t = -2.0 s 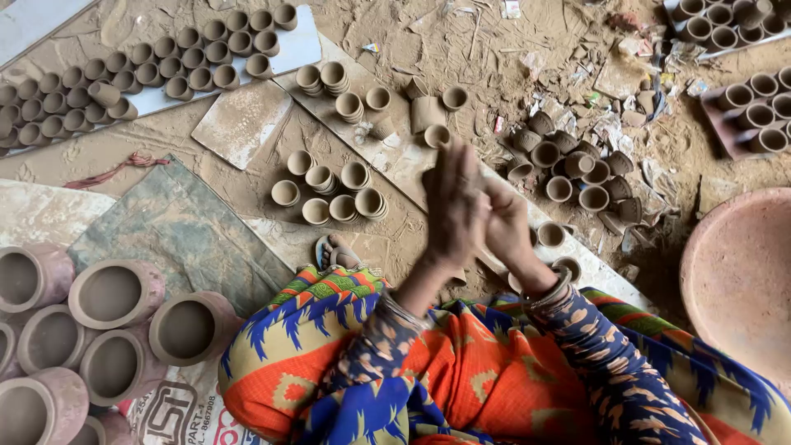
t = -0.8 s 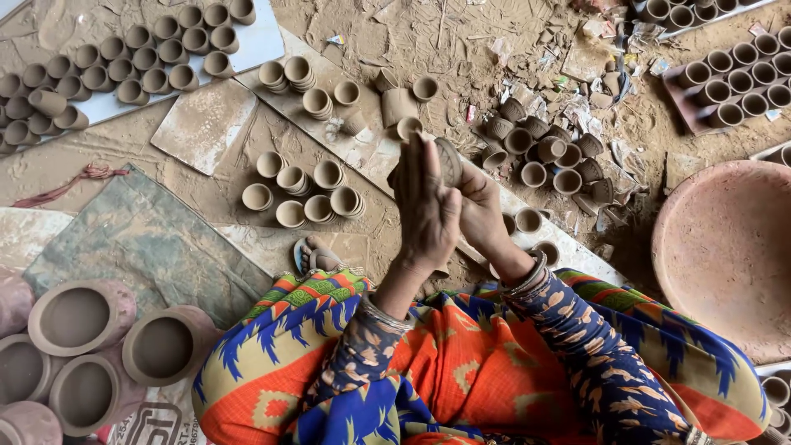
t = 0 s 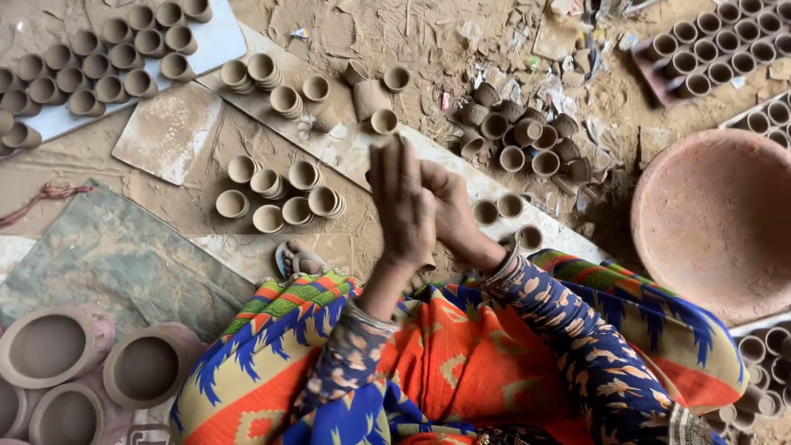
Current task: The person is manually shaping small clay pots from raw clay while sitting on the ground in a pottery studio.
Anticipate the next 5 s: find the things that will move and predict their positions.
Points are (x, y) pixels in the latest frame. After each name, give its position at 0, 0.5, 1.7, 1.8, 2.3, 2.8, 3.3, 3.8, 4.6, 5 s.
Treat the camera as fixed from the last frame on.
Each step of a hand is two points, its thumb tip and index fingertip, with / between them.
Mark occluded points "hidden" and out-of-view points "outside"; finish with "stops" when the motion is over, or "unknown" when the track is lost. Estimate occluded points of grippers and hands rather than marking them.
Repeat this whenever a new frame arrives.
small ribbed clay cup: (399, 176) (402, 168) (430, 174) (414, 178) (387, 200) (410, 165) (430, 152) (419, 161) (411, 170) (430, 146)
dusty piece of sandpaper: (376, 176) (376, 163) (407, 172) (398, 170) (357, 162) (359, 166) (383, 161) (382, 158) (373, 156) (366, 153)
left hand: (411, 183)/(390, 135) (338, 150)/(364, 112) (423, 179)/(394, 137) (392, 154)/(374, 119) (337, 145)/(340, 116) (321, 152)/(347, 125) (425, 178)/(408, 135) (405, 160)/(397, 125) (339, 149)/(358, 129) (321, 146)/(354, 127)
right hand: (403, 188)/(398, 179) (411, 192)/(402, 168) (414, 191)/(412, 175) (415, 193)/(408, 185) (406, 220)/(400, 215) (435, 179)/(420, 158) (428, 175)/(420, 162) (423, 183)/(419, 170) (424, 194)/(419, 175) (447, 167)/(441, 152)

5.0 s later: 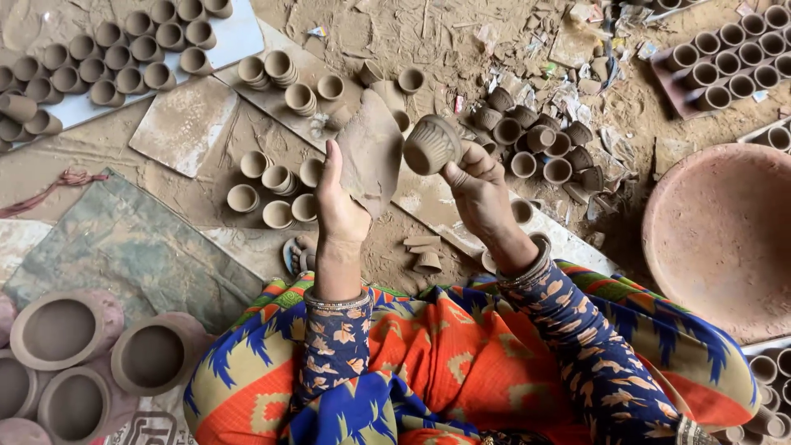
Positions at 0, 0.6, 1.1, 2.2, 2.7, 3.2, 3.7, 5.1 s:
small ribbed clay cup: (433, 145) (426, 148) (424, 166) (405, 192) (420, 150) (426, 150) (430, 158) (432, 155)
dusty piece of sandpaper: (370, 151) (396, 142) hidden (363, 154) (380, 154) (387, 155) (380, 151) (388, 159)
left hand: (327, 143)/(358, 126) (392, 158)/(403, 118) (406, 173)/(396, 123) (353, 177)/(355, 122) (380, 162)/(393, 145) (396, 167)/(401, 133) (411, 177)/(404, 129) (431, 171)/(415, 134)
right hand: (449, 165)/(443, 150) (443, 169)/(437, 156) (426, 189)/(420, 181) (429, 210)/(422, 201) (447, 158)/(422, 138) (453, 153)/(428, 128) (449, 152)/(431, 148) (436, 168)/(429, 163)

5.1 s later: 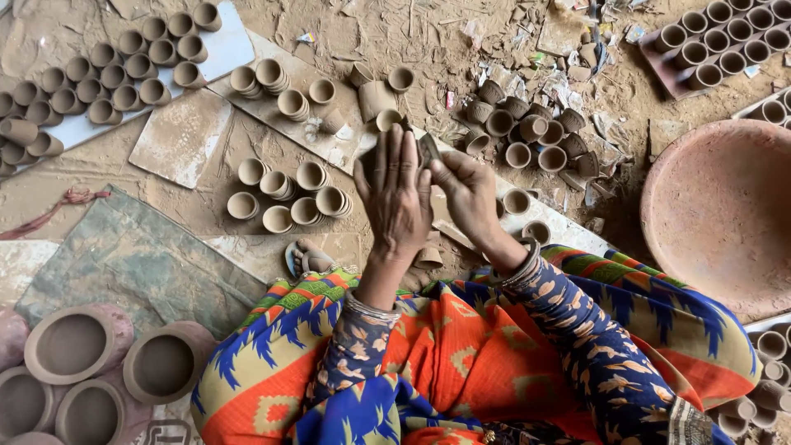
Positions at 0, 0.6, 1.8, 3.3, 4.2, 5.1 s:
small ribbed clay cup: (428, 152) (433, 154) (436, 144) (416, 160) (409, 180) hidden
dusty piece of sandpaper: (383, 158) (383, 165) (384, 159) (387, 155) (401, 210) (413, 153)
left hand: (427, 168)/(409, 132) (433, 171)/(416, 135) (440, 184)/(422, 148) (387, 157)/(384, 135) (372, 161)/(399, 157) (499, 222)/(542, 173)
right hand: (432, 165)/(425, 160) (441, 157)/(430, 162) (455, 149)/(441, 150) (434, 164)/(423, 159) (426, 166)/(422, 158) (472, 181)/(453, 152)

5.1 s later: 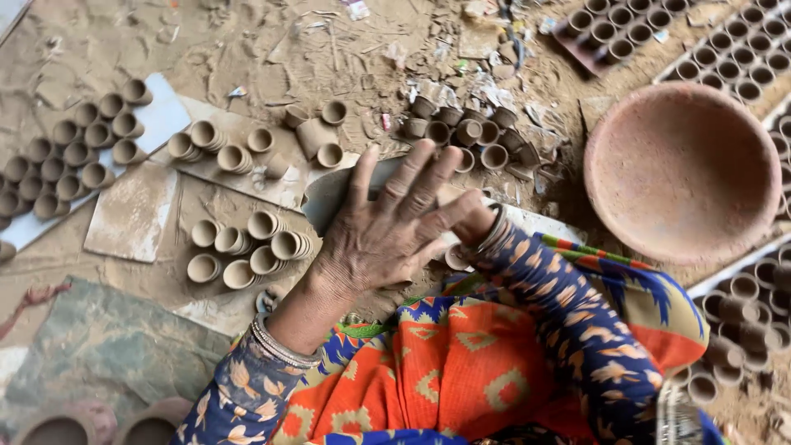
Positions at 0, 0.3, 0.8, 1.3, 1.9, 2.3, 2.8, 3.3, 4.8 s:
small ribbed clay cup: hidden hidden hidden hidden (359, 201) (364, 246) (363, 218) (362, 223) hidden
dusty piece of sandpaper: (346, 194) (383, 181) hidden hidden (362, 238) (371, 256) (366, 236) (357, 222) hidden
left hand: (450, 240)/(476, 187) (476, 233)/(499, 196) (392, 234)/(357, 184) (415, 259)/(430, 217) (317, 203)/(327, 149) (369, 265)/(340, 204) (324, 185)/(336, 147) (376, 241)/(336, 183) (407, 278)/(390, 250)
right hand: (420, 201)/(395, 175) (402, 195)/(394, 185) (376, 222)/(382, 223) (378, 236)/(389, 227) (361, 223)/(373, 205) (353, 237)/(371, 241) (368, 222)/(367, 197) (359, 202)/(363, 221) (370, 244)/(384, 245)

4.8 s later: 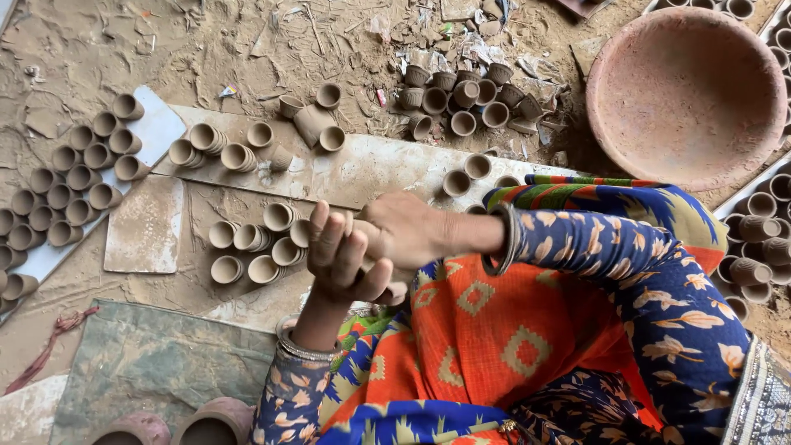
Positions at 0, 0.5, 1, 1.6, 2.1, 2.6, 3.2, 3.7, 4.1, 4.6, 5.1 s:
small ribbed clay cup: hidden (349, 223) (333, 229) (343, 225) (353, 222) (354, 239) (353, 224) (352, 212) (353, 210) (354, 209) hidden
dusty piece of sandpaper: hidden (350, 241) (328, 237) (366, 260) (354, 241) (369, 264) (331, 225) (363, 239) (335, 232) (357, 235) (350, 251)
left hand: (387, 273)/(358, 248) (331, 221)/(289, 172) (348, 250)/(306, 198) (392, 268)/(369, 235) (307, 217)/(318, 165) (388, 275)/(360, 232) (325, 224)/(303, 173) (310, 213)/(332, 179) (359, 258)/(323, 207) (310, 217)/(312, 167) (382, 271)/(357, 232)
right hand: (353, 243)/(369, 241) (357, 230)/(353, 204) (341, 229)/(356, 216) (351, 237)/(368, 236) (355, 235)/(364, 208) (349, 228)/(367, 239) (339, 215)/(350, 207) (351, 226)/(366, 199) (349, 229)/(359, 229) (357, 218)/(370, 197) (336, 224)/(353, 229)

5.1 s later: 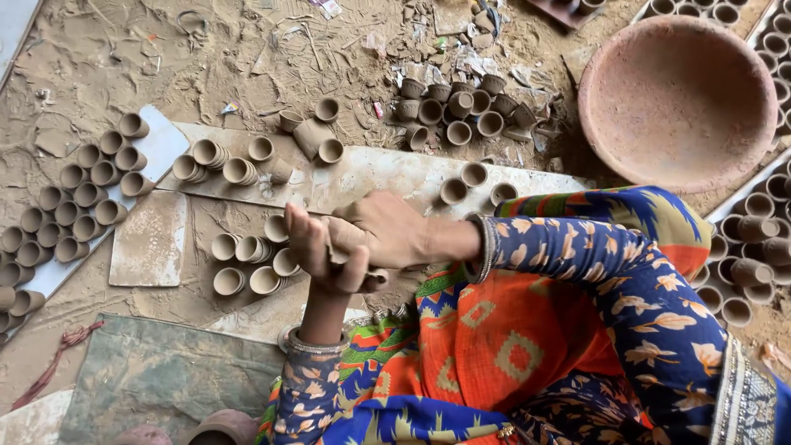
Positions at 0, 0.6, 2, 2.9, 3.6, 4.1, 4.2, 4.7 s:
small ribbed clay cup: hidden hidden (347, 219) (353, 209) (350, 219) (392, 167) (392, 165) (382, 177)
dusty piece of sandpaper: (346, 257) (327, 234) (357, 241) (361, 238) (354, 243) (328, 221) (330, 212) (275, 184)
left hand: (378, 276)/(351, 238) (322, 242)/(303, 197) (319, 237)/(313, 184) (309, 204)/(340, 171) (314, 194)/(346, 170) (268, 199)/(298, 169) (282, 195)/(294, 164) (286, 202)/(265, 166)
right hand: (333, 232)/(350, 237) (344, 249)/(352, 233) (350, 234)/(361, 204) (353, 227)/(358, 196) (353, 239)/(353, 204) (395, 132)/(371, 166) (387, 126)/(373, 174) (383, 139)/(374, 158)

